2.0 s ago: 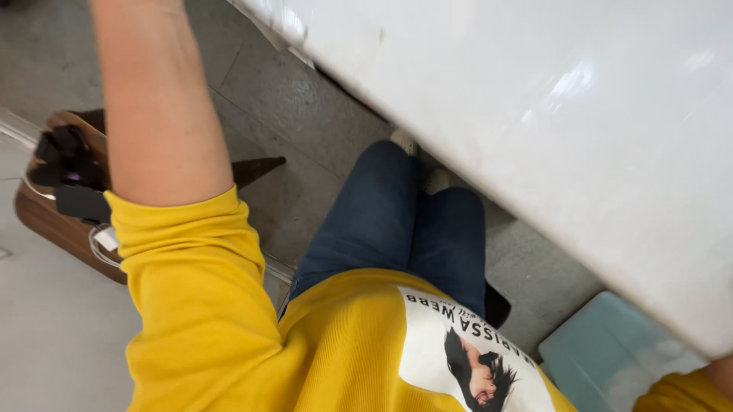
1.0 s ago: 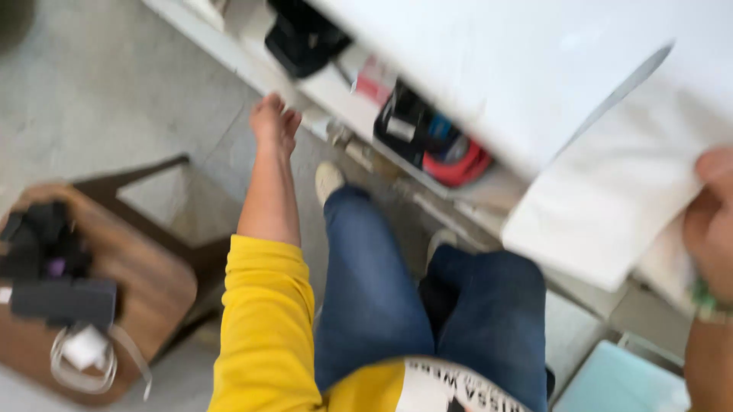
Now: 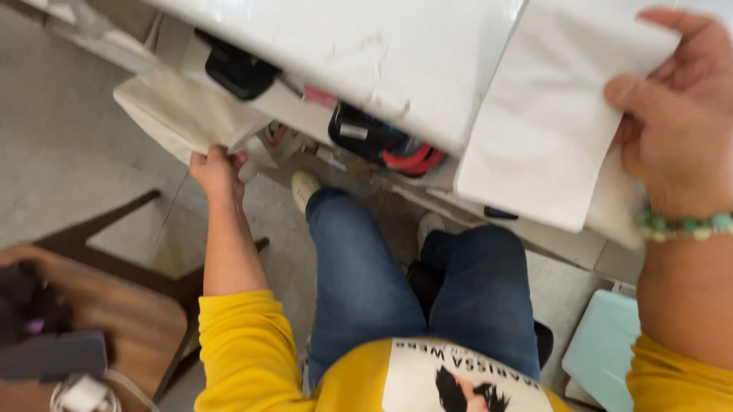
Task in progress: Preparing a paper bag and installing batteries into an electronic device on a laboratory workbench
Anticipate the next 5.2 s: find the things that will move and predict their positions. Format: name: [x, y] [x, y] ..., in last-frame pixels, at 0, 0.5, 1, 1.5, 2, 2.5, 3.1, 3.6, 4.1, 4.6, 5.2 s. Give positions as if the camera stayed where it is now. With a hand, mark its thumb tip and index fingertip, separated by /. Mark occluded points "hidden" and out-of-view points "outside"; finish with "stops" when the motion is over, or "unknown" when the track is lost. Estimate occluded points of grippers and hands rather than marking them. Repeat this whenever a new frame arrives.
folded white paper bag: [555, 114] [573, 173] [586, 216] [538, 251] [568, 306] [554, 407] [613, 384] [640, 365] [646, 355] [572, 349] [589, 298]
cream zippered fabric bag: [189, 112] [200, 250] [249, 350] [433, 272] [448, 283] [468, 314] [525, 378] [509, 375] [491, 357] [460, 324] [437, 267]
left hand: [219, 145]/[213, 153] [195, 252]/[184, 250] outside [295, 311]/[316, 273] [284, 302]/[288, 272] [327, 301]/[299, 272] [515, 363]/[485, 361] [444, 379]/[436, 373] [466, 336]/[526, 279] [469, 336]/[499, 276] [481, 297]/[483, 248]

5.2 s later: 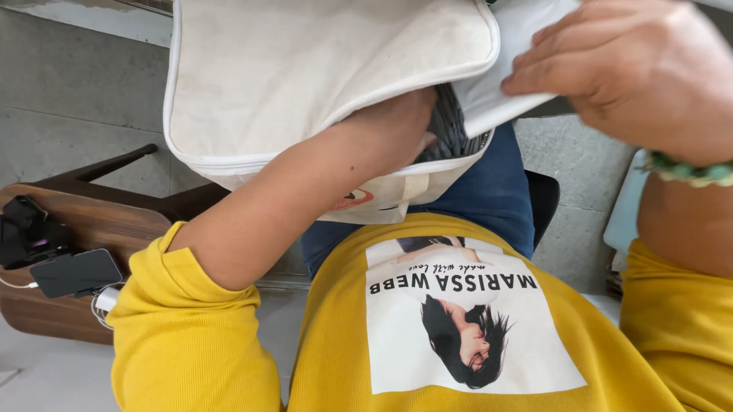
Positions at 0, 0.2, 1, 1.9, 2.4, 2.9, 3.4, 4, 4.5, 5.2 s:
folded white paper bag: [510, 69] [509, 70] [487, 30] [438, 125] hidden hidden hidden hidden hidden hidden
cream zippered fabric bag: [326, 80] [328, 81] [325, 77] [330, 89] [333, 101] [297, 133] [319, 115] [341, 102] [361, 92] [295, 133]
left hand: [434, 139]/[425, 84] [429, 151]/[428, 150] [438, 127]/[422, 124] [411, 137]/[391, 124] [440, 164]/[413, 143] [247, 190]/[253, 165] [240, 159]/[245, 163] [270, 165]/[250, 163] [454, 148]/[437, 154] [372, 201]/[373, 216]
right hand: [552, 63]/[503, 86] [561, 45]/[503, 59] [482, 66]/[504, 108] [465, 95]/[461, 112] [429, 154]/[439, 135] [398, 175]/[414, 160] [273, 163]/[274, 169] [416, 141]/[424, 174] [501, 127]/[496, 136] [422, 11]/outside

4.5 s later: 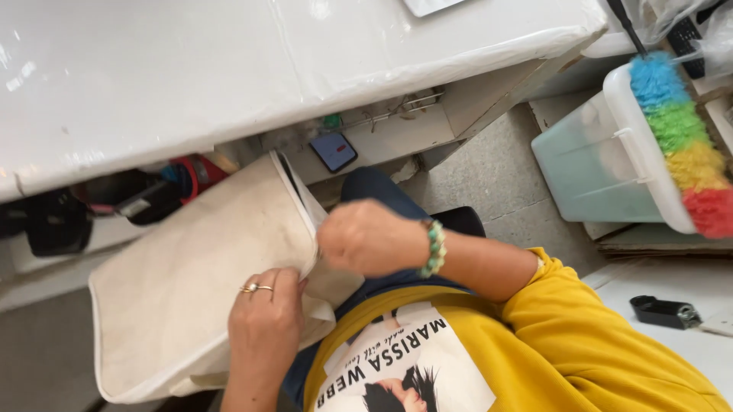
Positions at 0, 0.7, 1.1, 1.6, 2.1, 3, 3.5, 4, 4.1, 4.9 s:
cream zippered fabric bag: [206, 280] [190, 325] [199, 332] outside outside [109, 309] [132, 278] [111, 257] [113, 259] [68, 289]
left hand: [298, 274]/[293, 283] [256, 347]/[267, 355] outside outside outside [138, 360]/[121, 365] [141, 293]/[139, 302] [149, 232]/[152, 233] [143, 227]/[145, 226] [101, 247]/[80, 247]
right hand: [328, 240]/[332, 245] [255, 186]/[254, 177] [231, 212]/[235, 209] [170, 257]/[165, 257] [156, 289]/[178, 288] [155, 261]/[146, 247] [206, 226]/[200, 222] [194, 254]/[194, 252] [225, 268]/[216, 261] [175, 209]/[165, 203]

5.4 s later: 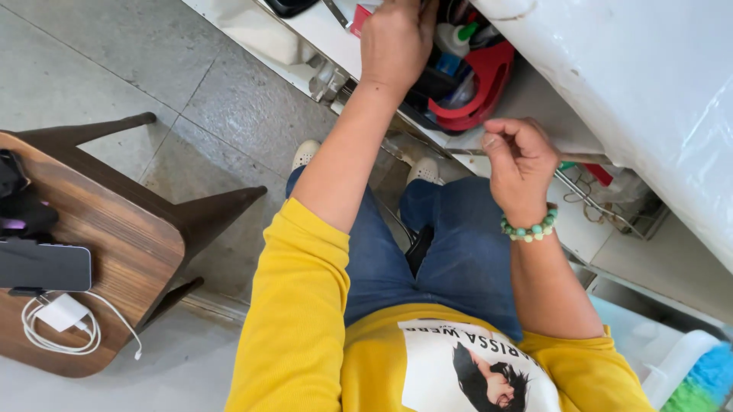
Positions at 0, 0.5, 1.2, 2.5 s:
black and silver digital scale: outside [354, 29] [359, 35] [460, 65]
left hand: [431, 5]/[420, 12] [372, 3]/[362, 17] [327, 29]/[305, 24] [396, 96]/[401, 51]
right hand: [488, 133]/[486, 125] [445, 154]/[444, 127] [439, 138]/[435, 119] [505, 78]/[466, 75]

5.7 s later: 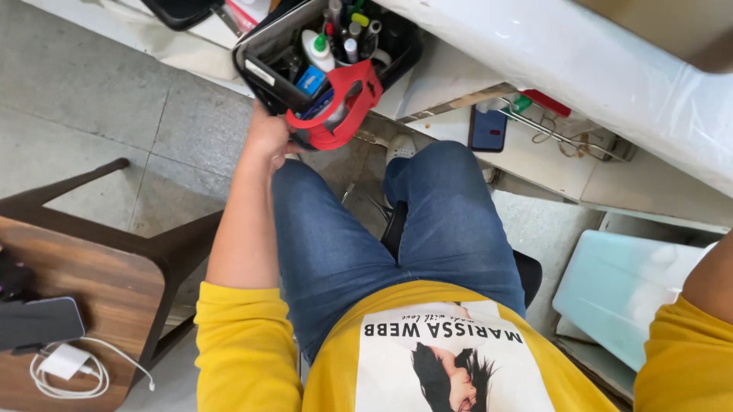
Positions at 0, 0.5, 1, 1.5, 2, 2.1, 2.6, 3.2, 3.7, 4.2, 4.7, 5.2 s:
black basket of stationery: [329, 66] [339, 71] [338, 77] [334, 83] [349, 101] [352, 96] [352, 85] stops
black stapler: hidden hidden [400, 91] [400, 91] [400, 91] [400, 91] [400, 91] [332, 99] [326, 94] [317, 80] [314, 76] [306, 70]
small battery: hidden hidden hidden hidden hidden hidden hidden hidden hidden [379, 134] [364, 130] [380, 116]
left hand: [299, 124]/[284, 95] [292, 102]/[287, 81] [270, 84]/[278, 74] [251, 77]/[263, 72] unknown

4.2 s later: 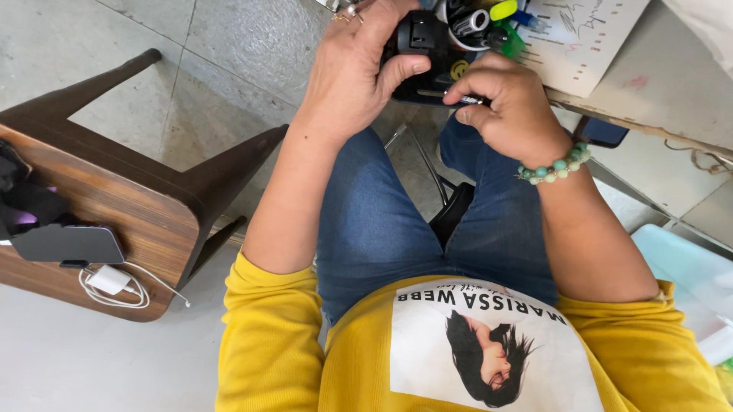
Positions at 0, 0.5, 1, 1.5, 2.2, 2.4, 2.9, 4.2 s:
black stapler: [421, 37] [416, 24] [412, 24] [371, 15] [426, 67] [438, 69] [433, 61] [421, 88]
small battery: [470, 100] [452, 90] [481, 79] [481, 75] hidden hidden hidden hidden
left hand: [429, 58]/[415, 7] [428, 29]/[397, 8] [398, 45]/outside [309, 59]/outside [407, 95]/[395, 35] [438, 95]/[434, 38] [436, 76]/[415, 30] [415, 98]/[418, 59]
right hand: [455, 111]/[449, 97] [466, 89]/[440, 91] [496, 73]/[491, 73] [503, 85]/[493, 62] [457, 86]/[468, 87] [460, 86]/[460, 81] [467, 85]/[462, 77] [463, 84]/[456, 75]

